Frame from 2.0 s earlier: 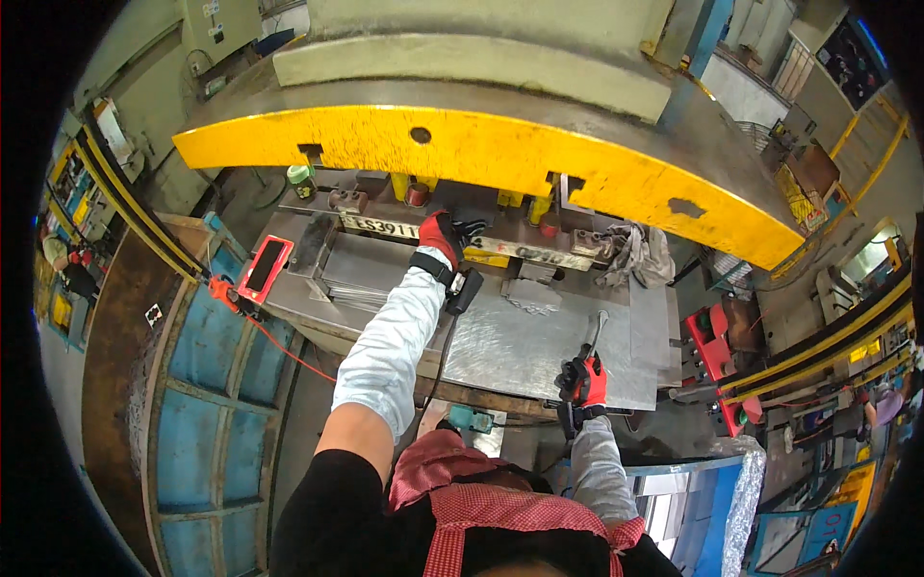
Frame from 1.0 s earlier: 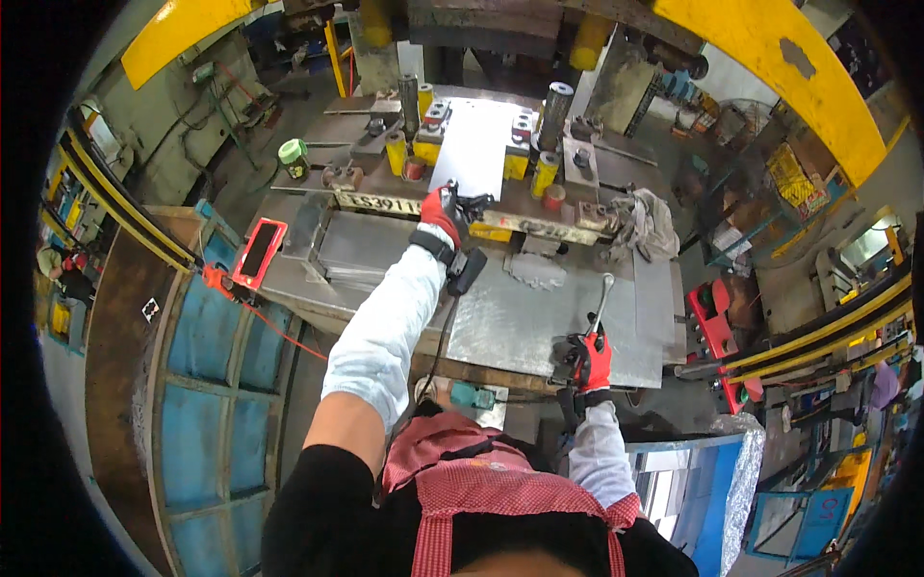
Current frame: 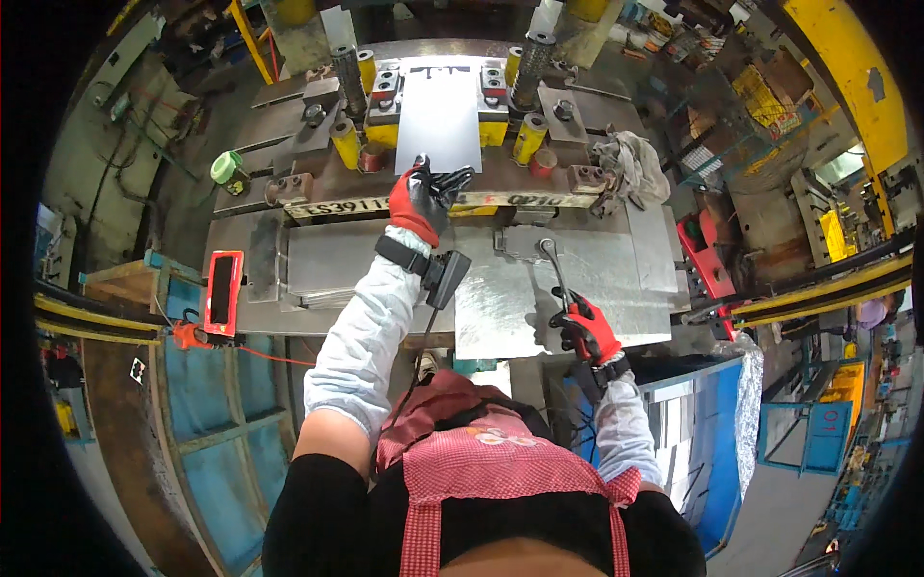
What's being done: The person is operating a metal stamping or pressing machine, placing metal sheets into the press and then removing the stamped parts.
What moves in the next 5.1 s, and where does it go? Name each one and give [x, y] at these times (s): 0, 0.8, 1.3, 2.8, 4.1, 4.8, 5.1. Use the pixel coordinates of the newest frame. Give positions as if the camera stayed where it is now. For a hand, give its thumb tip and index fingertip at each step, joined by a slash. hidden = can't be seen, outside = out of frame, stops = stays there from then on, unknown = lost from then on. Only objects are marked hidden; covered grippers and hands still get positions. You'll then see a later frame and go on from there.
metal pick-up wand: [557, 271] [584, 276] [618, 291] [620, 287] [609, 270] [531, 106] [572, 266]
rectangular metal sheet: [439, 118] [440, 100] [446, 100] [446, 100] [446, 100] [452, 103] [438, 100]
small stamped metal part: hidden hidden hidden hidden hidden [485, 73] [540, 240]
left hand: [423, 156]/[443, 156] [424, 131]/[446, 130] [417, 203]/[416, 186] [392, 336]/[381, 312] [396, 339]/[383, 313] [434, 144]/[454, 142] [426, 157]/[428, 143]
right hand: [567, 313]/[561, 293] [581, 323]/[585, 295] [605, 330]/[607, 313] [603, 318]/[606, 317] [597, 313]/[600, 290] [521, 180]/[513, 160] [573, 312]/[571, 287]

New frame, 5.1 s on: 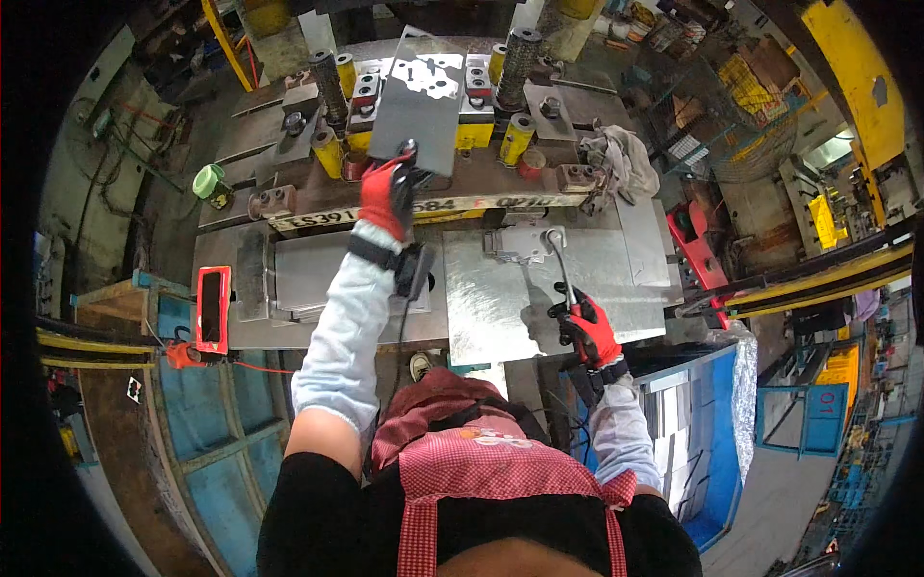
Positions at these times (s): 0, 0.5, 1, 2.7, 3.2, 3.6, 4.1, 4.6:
metal pick-up wand: [563, 267] [542, 262] [493, 244] [595, 274] stops
rectangular metal sheet: [419, 104] [372, 285] [445, 245] [422, 123] [423, 123] [428, 122] stops
left hand: [410, 163]/[411, 148] [314, 242]/[325, 221] [325, 194]/[373, 198] [411, 172]/[438, 170] [410, 172]/[438, 169] [412, 169]/[440, 165] [412, 172]/[439, 167] [406, 160]/[431, 157]
right hand: [567, 313]/[563, 287] [558, 323]/[557, 277] [521, 306]/[508, 263] [582, 305]/[581, 292] stops

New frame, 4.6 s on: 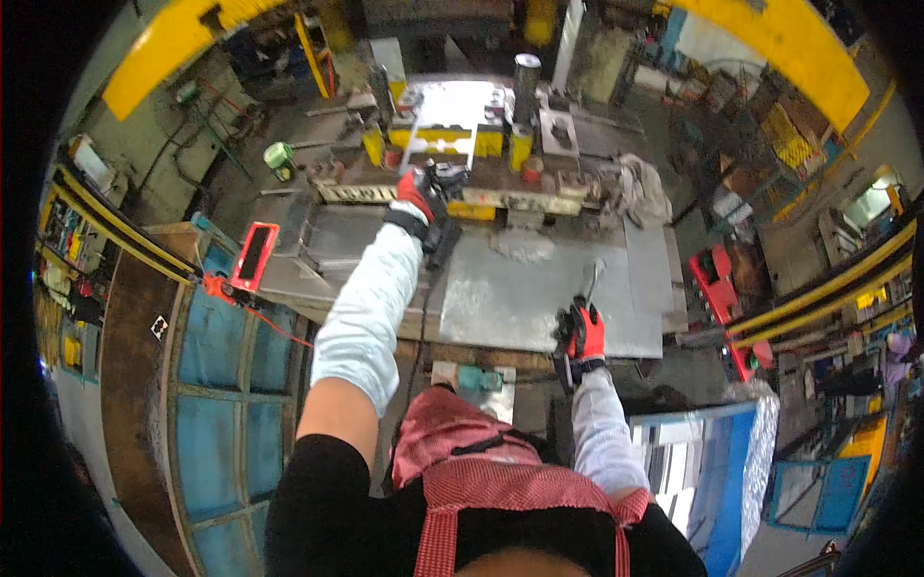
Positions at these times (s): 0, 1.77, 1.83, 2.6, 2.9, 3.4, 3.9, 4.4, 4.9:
metal pick-up wand: [593, 283] hidden [564, 263] [442, 229] [431, 220] [496, 281] [471, 190] [476, 183] [589, 286]
rectangular metal sheet: [445, 124] [318, 292] [271, 331] hidden hidden hidden hidden hidden hidden
rectangular metal sheet: [351, 237] [351, 237] [351, 237] [351, 237] [351, 224] [383, 215] [427, 124] [432, 129] [433, 132]
left hand: [426, 160]/[447, 161] [283, 385]/[273, 367] [260, 403]/[250, 383] [349, 299]/[367, 299] [349, 255]/[368, 239] [389, 270]/[401, 246] [418, 139]/[432, 134] [422, 169]/[439, 173] [414, 163]/[431, 163]
right hand: [576, 306]/[579, 296] [560, 293]/[556, 282] [561, 295]/[559, 284] [456, 256]/[457, 249] [445, 258]/[443, 242] [513, 330]/[503, 299] [482, 231]/[480, 214] [482, 227]/[481, 220] [573, 318]/[582, 302]

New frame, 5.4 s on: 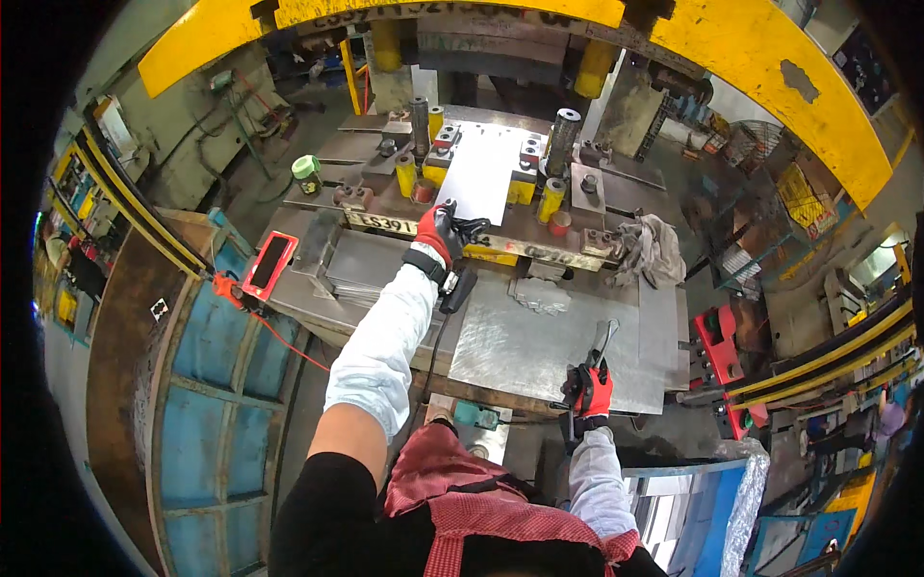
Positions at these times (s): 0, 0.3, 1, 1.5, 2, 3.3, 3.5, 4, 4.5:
metal pick-up wand: [606, 340] [606, 340] [604, 341] [602, 338] [607, 339] [558, 319] [555, 309] [599, 336] [619, 353]
rectangular metal sheet: [481, 175] [479, 174] [478, 175] [469, 196] [485, 174] [482, 177] [486, 164] stops
left hand: [451, 201]/[466, 199] [450, 201]/[464, 200] [449, 202]/[465, 198] [447, 197]/[460, 194] [456, 195]/[470, 196] [456, 205]/[475, 209] [461, 181]/[482, 183] [444, 186]/[465, 189] [398, 356]/[395, 333]
right hand: [585, 366]/[588, 369] [584, 367]/[587, 368] [582, 367]/[589, 359] [579, 365]/[586, 353] [587, 367]/[590, 363] [554, 350]/[551, 343] [548, 338]/[546, 331] [579, 368]/[578, 360] [600, 375]/[601, 367]

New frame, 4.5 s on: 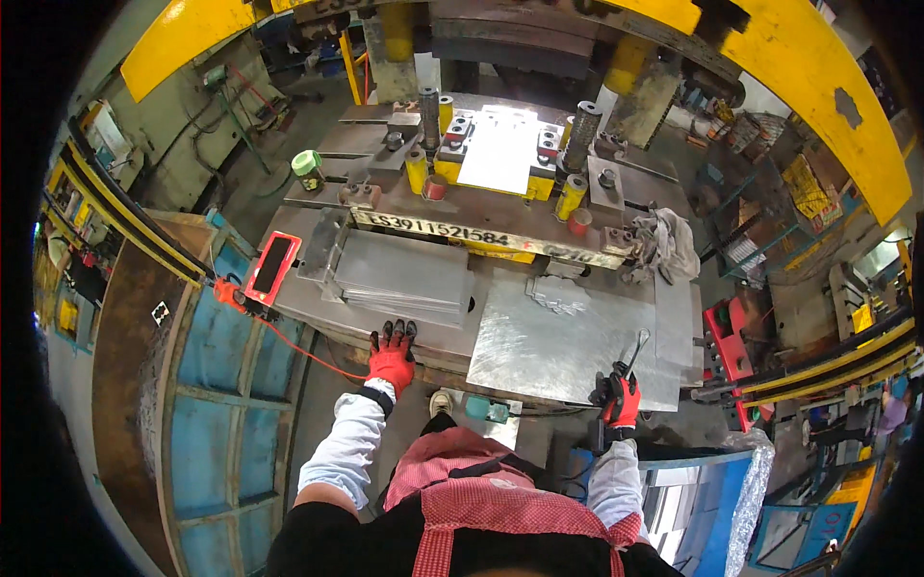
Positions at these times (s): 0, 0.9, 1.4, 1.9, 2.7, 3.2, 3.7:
metal pick-up wand: [637, 352] [637, 350] [636, 352] [636, 349] [615, 300] [527, 140] [590, 320]
small stamped metal part: hidden hidden hidden hidden hidden [502, 128] [566, 291]
left hand: [412, 358]/[408, 334] [414, 352]/[411, 327] [412, 351]/[409, 327] [410, 348]/[407, 327] [417, 355]/[410, 333] [494, 201]/[511, 207] [480, 185]/[493, 187]
right hand: [618, 375]/[618, 366] [618, 374]/[618, 365] [616, 374]/[618, 365] [615, 374]/[616, 363] [596, 346]/[607, 322] [531, 164]/[524, 165] [582, 357]/[584, 339]

